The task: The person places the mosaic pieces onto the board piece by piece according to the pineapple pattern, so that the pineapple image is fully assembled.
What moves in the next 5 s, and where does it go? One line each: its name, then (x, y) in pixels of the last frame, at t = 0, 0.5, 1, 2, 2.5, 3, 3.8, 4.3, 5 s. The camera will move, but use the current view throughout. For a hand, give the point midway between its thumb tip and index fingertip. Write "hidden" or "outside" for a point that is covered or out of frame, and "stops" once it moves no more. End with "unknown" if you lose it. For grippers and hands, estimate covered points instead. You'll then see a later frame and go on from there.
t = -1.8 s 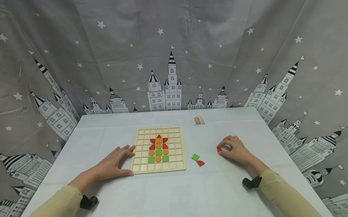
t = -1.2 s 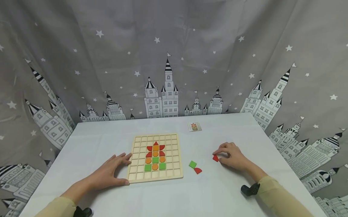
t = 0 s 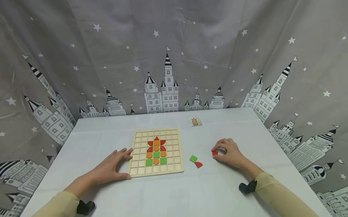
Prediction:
red quarter-circle mosaic piece: (215, 153) (212, 151) (185, 156) (164, 166) stops
right hand: (206, 154) (203, 153) (177, 157) (155, 167) (155, 167) (155, 167) (189, 150) (188, 158) (189, 158)

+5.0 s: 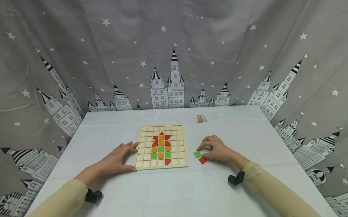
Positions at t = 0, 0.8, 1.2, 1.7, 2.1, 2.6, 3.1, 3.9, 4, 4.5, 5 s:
green square mosaic piece: (197, 154) (197, 155) (192, 153) (170, 159) (161, 162) stops
right hand: (193, 154) (193, 154) (188, 154) (166, 159) (157, 161) (157, 161) (160, 159) (194, 153) (196, 157) (195, 160) (197, 160)

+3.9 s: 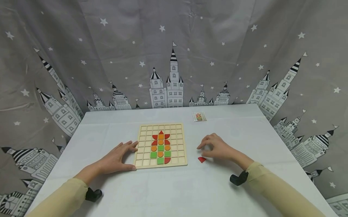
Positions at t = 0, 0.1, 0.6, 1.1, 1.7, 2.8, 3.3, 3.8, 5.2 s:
red quarter-circle mosaic piece: (202, 159) (201, 159) (201, 159) (204, 157) (204, 158) (201, 157) (173, 156) (154, 161) (153, 161)
right hand: (193, 152) (195, 156) (194, 159) (196, 159) (198, 157) (195, 157) (169, 157) (150, 161) (149, 161)

